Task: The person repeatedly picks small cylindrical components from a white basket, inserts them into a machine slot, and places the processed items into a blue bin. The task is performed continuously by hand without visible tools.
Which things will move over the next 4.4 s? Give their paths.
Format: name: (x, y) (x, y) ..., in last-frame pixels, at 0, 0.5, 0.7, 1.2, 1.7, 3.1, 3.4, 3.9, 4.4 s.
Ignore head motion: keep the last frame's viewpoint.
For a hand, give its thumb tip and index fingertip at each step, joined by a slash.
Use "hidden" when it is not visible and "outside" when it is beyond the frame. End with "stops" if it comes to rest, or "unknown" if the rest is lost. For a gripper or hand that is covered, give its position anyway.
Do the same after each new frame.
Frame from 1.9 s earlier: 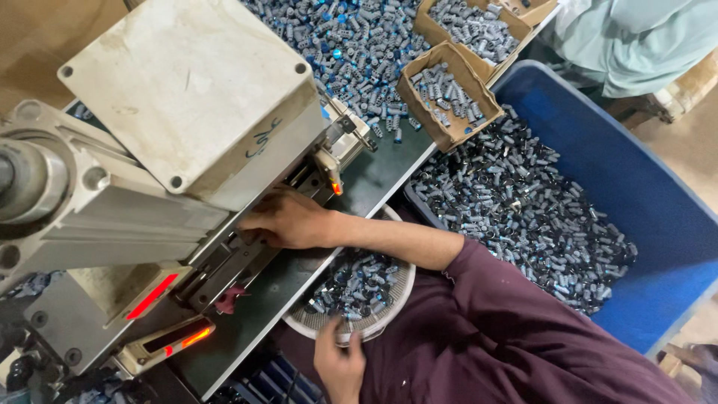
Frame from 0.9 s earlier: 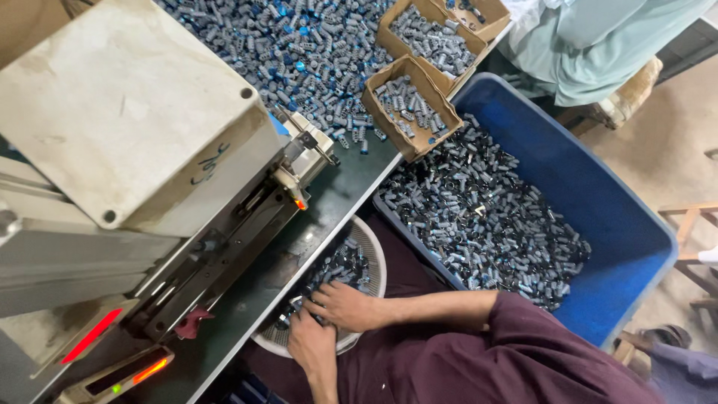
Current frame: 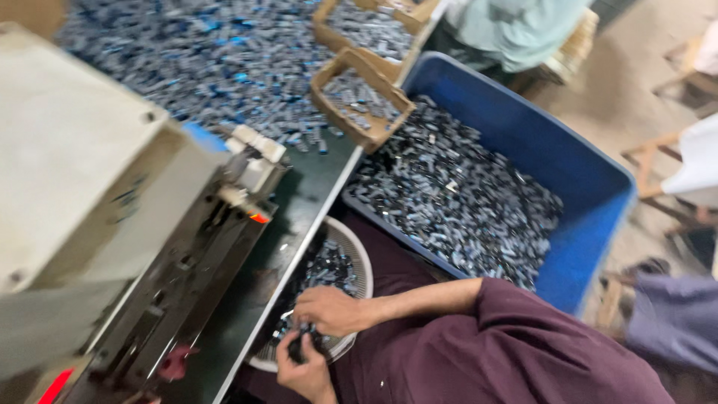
grey cylindrical component: (304, 328) (303, 333) (310, 327) hidden hidden (173, 298) (173, 298) hidden hidden
bunch of black metal clips: (297, 350) (297, 365) (308, 356) (287, 359) (292, 352) (298, 354) (297, 355) (300, 359) (302, 357)
left hand: (306, 334)/(295, 332) (300, 342)/(292, 350) (306, 350)/(301, 350) (296, 344)/(290, 344) (308, 343)/(291, 338) (310, 340)/(298, 335) (309, 344)/(297, 334) (313, 345)/(301, 342) (314, 346)/(305, 343)
right hand: (306, 323)/(301, 322) (302, 344)/(304, 329) (304, 332)/(311, 319) (205, 300)/(174, 288) (195, 308)/(142, 292) (312, 329)/(305, 324) (315, 323)/(304, 323) (319, 315)/(308, 319) (316, 313)/(309, 306)

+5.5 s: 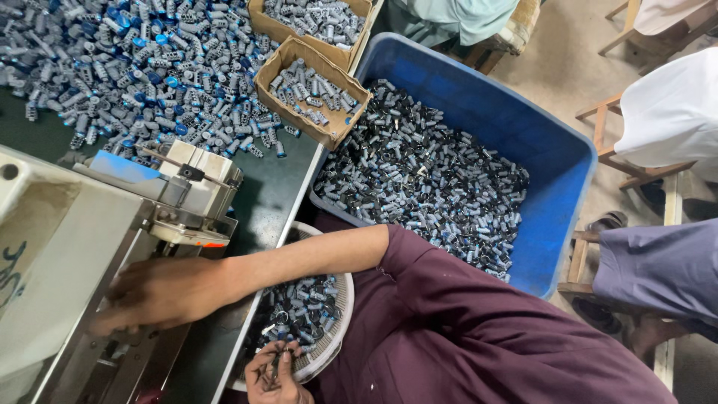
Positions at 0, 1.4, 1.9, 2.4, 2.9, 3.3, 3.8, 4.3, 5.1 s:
grey cylindrical component: hidden (266, 346) (229, 332) (177, 329) (117, 326) (117, 326) (117, 326) hidden hidden
grey cylindrical component: hidden hidden hidden hidden hidden hidden (282, 346) (298, 330) (110, 356)
left hand: (285, 353)/(274, 355) (275, 353)/(268, 350) (272, 352)/(271, 348) (264, 359)/(267, 352) (263, 362)/(266, 353) (260, 369)/(260, 373) (284, 348)/(278, 342) (299, 345)/(291, 343) outside
right hand: (146, 332)/(94, 327) (272, 344)/(261, 339) (241, 325)/(232, 322) (143, 327)/(101, 328) (228, 343)/(204, 351) (294, 366)/(275, 348) (287, 343)/(272, 347) (301, 322)/(291, 314) (111, 338)/(94, 357)

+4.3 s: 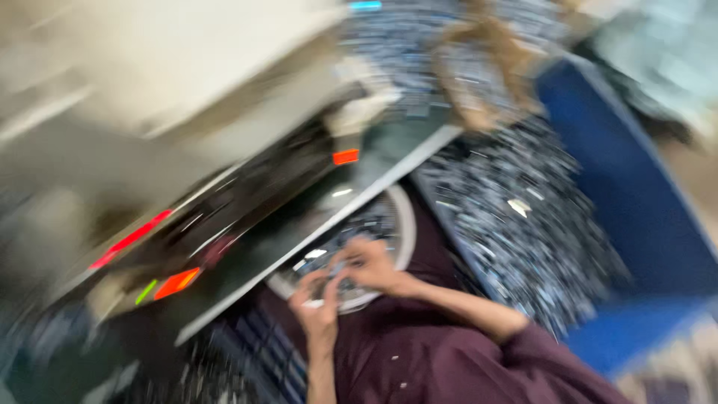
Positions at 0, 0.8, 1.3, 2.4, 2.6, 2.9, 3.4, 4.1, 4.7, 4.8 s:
grey cylindrical component: (335, 270) (196, 208) (198, 206) hidden hidden hidden hidden hidden hidden hidden
grey cylindrical component: hidden hidden hidden (297, 275) (296, 269) (295, 269) (287, 301) (265, 227) (180, 215) (179, 213)
left hand: (333, 283)/(327, 278) outside (304, 289)/(298, 282) (294, 287)/(287, 278) (299, 278)/(289, 277) (295, 284)/(291, 277) (283, 324)/(281, 315) (265, 328)/(283, 315) (263, 335)/(281, 328) (263, 331)/(279, 324)
right hand: (340, 265)/(336, 254) (203, 194)/(188, 200) (310, 256)/(298, 263) (318, 269)/(316, 257) (317, 259)/(315, 246) (314, 262)/(319, 252) (298, 288)/(304, 274) (285, 222)/(285, 205) (231, 188)/(216, 201) (265, 230)/(257, 243)

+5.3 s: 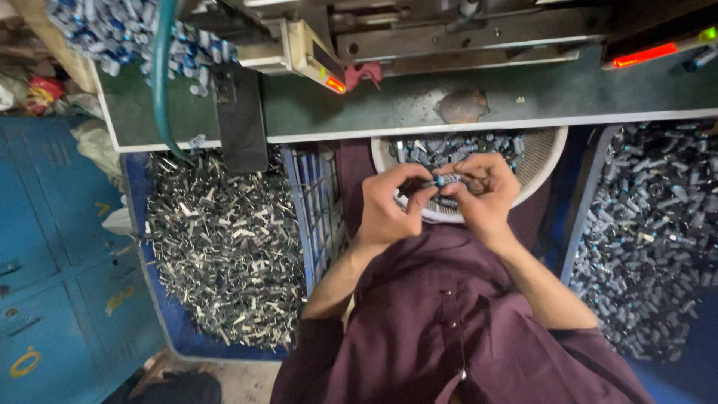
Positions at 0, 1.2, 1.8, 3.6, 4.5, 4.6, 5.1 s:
grey cylindrical component: (447, 180) (480, 1) outside hidden hidden hidden hidden
grey cylindrical component: hidden hidden (468, 173) (470, 8) hidden hidden hidden
bunch of black metal clips: hidden hidden hidden hidden (428, 193) (427, 193) (391, 198)
left hand: (428, 186)/(425, 175) (441, 150)/(443, 146) (447, 192)/(451, 168) (404, 172)/(413, 184) (447, 187)/(444, 177) (447, 187)/(443, 178) (417, 206)/(418, 204)
right hand: (447, 183)/(459, 169) (527, 26)/(508, 5) (462, 180)/(481, 167) (502, 18)/(478, 11) (456, 178)/(469, 173) (456, 180)/(469, 175) (464, 173)/(471, 166)

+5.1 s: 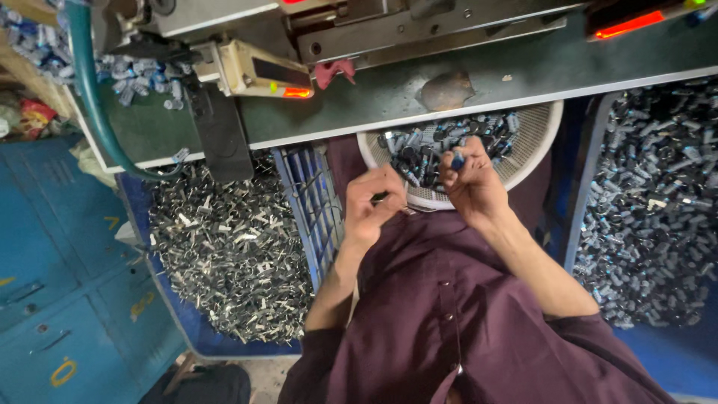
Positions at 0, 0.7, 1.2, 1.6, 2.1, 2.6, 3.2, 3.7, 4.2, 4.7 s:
grey cylindrical component: (458, 162) (446, 183) hidden hidden hidden hidden hidden hidden hidden hidden
grey cylindrical component: hidden hidden hidden hidden hidden (440, 162) (428, 180) (458, 139) (459, 42) hidden
bunch of black metal clips: (379, 198) (412, 188) (407, 186) (403, 184) hidden hidden hidden hidden hidden hidden
bunch of black metal clips: hidden hidden hidden hidden hidden (421, 172) (401, 200) (353, 211) (380, 197) (383, 191)
left hand: (407, 203)/(408, 201) (433, 187)/(435, 178) (439, 178)/(439, 172) (414, 188)/(416, 180) (226, 269)/(224, 232) (428, 179)/(418, 161) (418, 188)/(413, 185) (374, 215)/(375, 205) (407, 199)/(396, 194) (403, 182)/(400, 176)
right hand: (458, 160)/(465, 152) (444, 185)/(464, 175) unknown

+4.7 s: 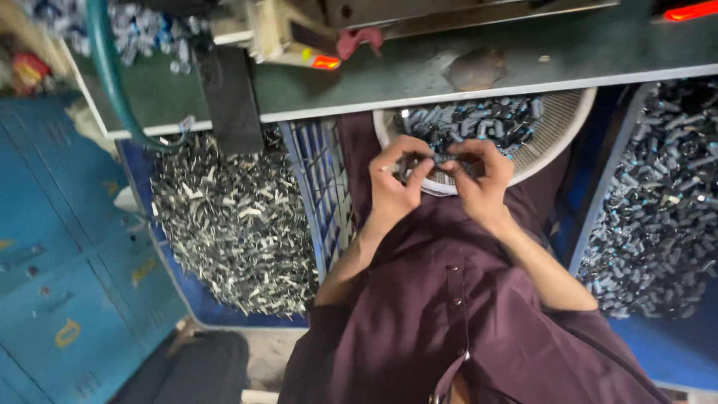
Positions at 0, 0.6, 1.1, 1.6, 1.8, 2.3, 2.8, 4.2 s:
grey cylindrical component: (443, 160) (484, 144) hidden hidden hidden hidden hidden hidden
left hand: (429, 161)/(427, 154) (312, 180)/(311, 184) (445, 117)/(448, 111) (440, 135)/(443, 110) (453, 129)/(454, 107) (490, 176)/(487, 151) (478, 163)/(476, 161) (401, 164)/(403, 160)
right hand: (446, 160)/(455, 142) (486, 138)/(500, 133) unknown

